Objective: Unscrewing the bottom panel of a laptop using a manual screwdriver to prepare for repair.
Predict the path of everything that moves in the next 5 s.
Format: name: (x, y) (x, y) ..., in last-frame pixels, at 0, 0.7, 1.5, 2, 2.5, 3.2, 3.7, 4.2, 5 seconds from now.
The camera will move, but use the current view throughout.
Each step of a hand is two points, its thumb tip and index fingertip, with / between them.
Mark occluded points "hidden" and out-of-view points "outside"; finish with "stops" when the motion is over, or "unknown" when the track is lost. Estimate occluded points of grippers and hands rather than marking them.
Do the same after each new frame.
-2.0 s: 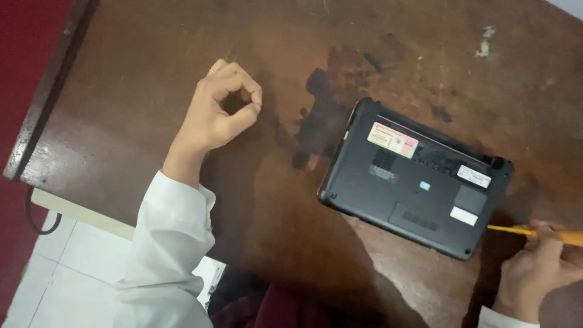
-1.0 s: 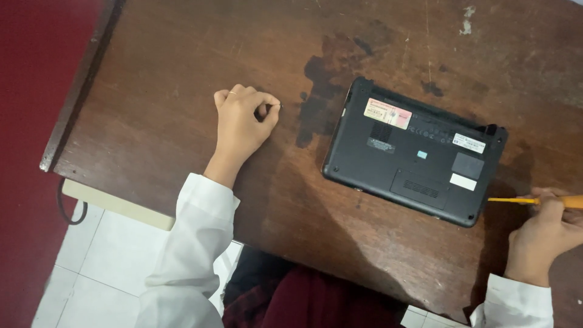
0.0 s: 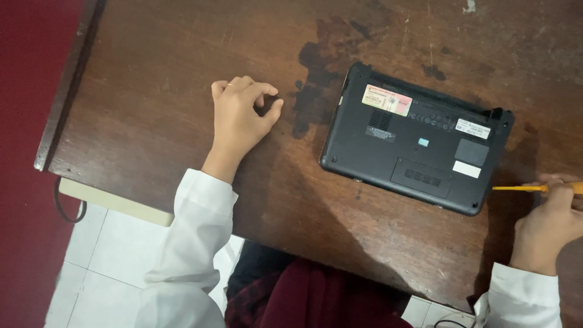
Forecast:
yellow screwdriver with red cap: (561, 188) (548, 190) (503, 185) stops
small black screw: hidden hidden hidden (444, 179) (440, 180) (440, 171) (436, 169) (443, 163) hidden
left hand: (278, 100)/(276, 98) (526, 201)/(516, 207) (470, 170)/(461, 176) (432, 140)/(431, 178) (412, 167)/(433, 175) (417, 167)/(427, 166) (412, 168)/(422, 166) (433, 159)/(432, 168) (399, 101)/(393, 108)
right hand: (556, 182)/(548, 186) (533, 190)/outside (453, 172)/(463, 167) (445, 178)/(448, 176) (447, 179)/(451, 174) (446, 169)/(449, 167) (446, 169)/(445, 166) (442, 163)/(443, 159) (351, 240)/(350, 228)

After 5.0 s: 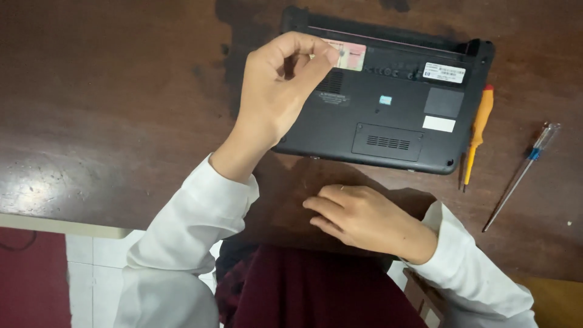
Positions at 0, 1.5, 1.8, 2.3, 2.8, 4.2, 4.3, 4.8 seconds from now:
yellow screwdriver with red cap: (478, 134) (478, 134) (478, 134) (478, 134) (478, 134) (489, 136) (525, 127) (314, 143)
small black screw: hidden hidden hidden (203, 37) (215, 44) stops
left hand: (333, 53)/(329, 63) (193, 41)/(193, 36) (198, 49)/(197, 38) (203, 58)/(197, 36) (195, 51)/(197, 20) (271, 94)/(301, 69) (272, 95)/(301, 68) (277, 101)/(295, 70)
right hand: (313, 219)/(311, 207) (209, 31)/(192, 36) (209, 34)/(209, 44) (220, 35)/(198, 40) outside (484, 141)/(512, 85) (516, 138)/(582, 73) (300, 150)/(330, 119)

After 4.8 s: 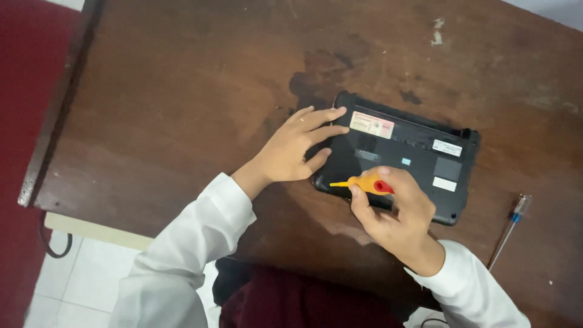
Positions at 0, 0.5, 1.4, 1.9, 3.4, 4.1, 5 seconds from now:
yellow screwdriver with red cap: (363, 184) (356, 186) (349, 187) (344, 187) (349, 199) (346, 182) (339, 206)
left hand: (328, 151)/(345, 132) (328, 151)/(347, 131) (328, 151)/(347, 132) (341, 175)/(350, 132) (338, 171)/(350, 133) (342, 165)/(353, 135) (343, 171)/(352, 138)
right hand: (353, 187)/(383, 167) (344, 187)/(367, 174) (341, 190)/(338, 185) (342, 217)/(333, 197) (353, 233)/(350, 220) (342, 186)/(348, 174) (346, 221)/(334, 230)

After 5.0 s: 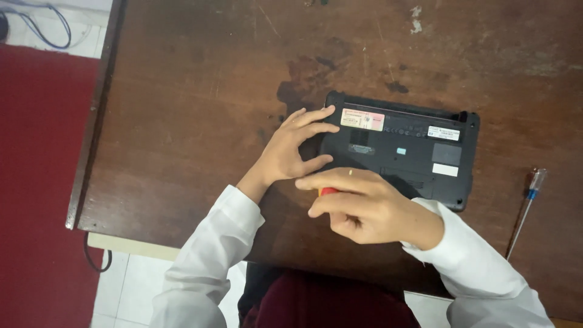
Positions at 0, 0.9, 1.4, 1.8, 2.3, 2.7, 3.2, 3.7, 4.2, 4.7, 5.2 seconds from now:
yellow screwdriver with red cap: (325, 191) (336, 168) (337, 165) (344, 169) (341, 166) (340, 167) (339, 171) (342, 176) (340, 169) (340, 164) (345, 156)
left hand: (334, 162)/(338, 130) (332, 164)/(338, 130) (329, 162)/(336, 130) (330, 164)/(337, 130) (330, 163)/(337, 129) (329, 163)/(337, 130) (330, 164)/(336, 130) (331, 167)/(337, 129) (329, 160)/(338, 129) (325, 157)/(337, 129) (322, 157)/(337, 130)
right hand: (326, 202)/(315, 210) (344, 170)/(326, 163) (343, 170)/(327, 156) (350, 172)/(330, 170) (351, 168)/(329, 162) (350, 169)/(328, 158) (337, 181)/(325, 163) (337, 182)/(324, 176) (347, 173)/(326, 161) (342, 173)/(325, 155) (340, 164)/(333, 146)

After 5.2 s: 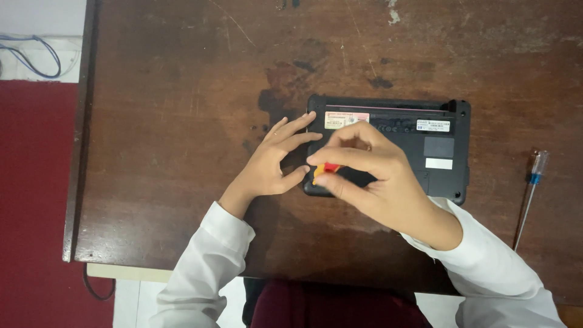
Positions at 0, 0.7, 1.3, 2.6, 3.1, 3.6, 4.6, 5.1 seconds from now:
yellow screwdriver with red cap: (322, 169) (322, 166) (322, 177) (367, 143) (357, 136) (356, 136) (499, 174) (476, 180)
small black screw: hidden hidden hidden (271, 126) (252, 126) (252, 126) (251, 121) (251, 121)
left hand: (308, 166)/(321, 137) (307, 167)/(320, 135) (308, 166)/(318, 130) (269, 128)/(273, 126) (248, 129)/(249, 127) (246, 132)/(252, 124) (385, 201)/(406, 185) (391, 208)/(409, 188)
right hand: (318, 178)/(308, 161) (332, 174)/(309, 148) (330, 185)/(311, 170) (390, 150)/(377, 153) (373, 145)/(360, 133) (372, 143)/(360, 136) (503, 167)/(551, 172) (468, 177)/(515, 186)

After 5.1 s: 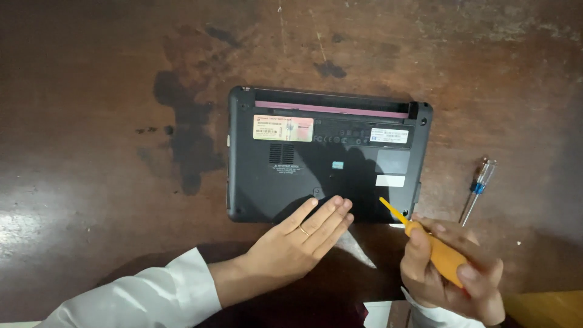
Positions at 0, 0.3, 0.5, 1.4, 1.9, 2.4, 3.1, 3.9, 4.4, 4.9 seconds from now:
yellow screwdriver with red cap: (428, 242) (419, 238) (425, 242) (438, 232) (429, 237) (437, 233) (433, 240) (439, 236) (450, 238) (360, 249)
left hand: (330, 241)/(352, 217) (328, 243)/(350, 218) (327, 242)/(349, 217) (326, 237)/(345, 219) (323, 239)/(344, 220) (324, 239)/(345, 220) (324, 239)/(344, 220) (322, 240)/(344, 220) (312, 232)/(338, 216) (318, 242)/(338, 220)
right hand: (418, 228)/(473, 271) (404, 237)/(447, 268) (414, 253)/(452, 287) (465, 265)/(492, 263) (462, 276)/(480, 278) (481, 272)/(506, 265) (455, 283)/(484, 274) (462, 260)/(491, 267) (441, 230)/(506, 265) (340, 233)/(388, 283)

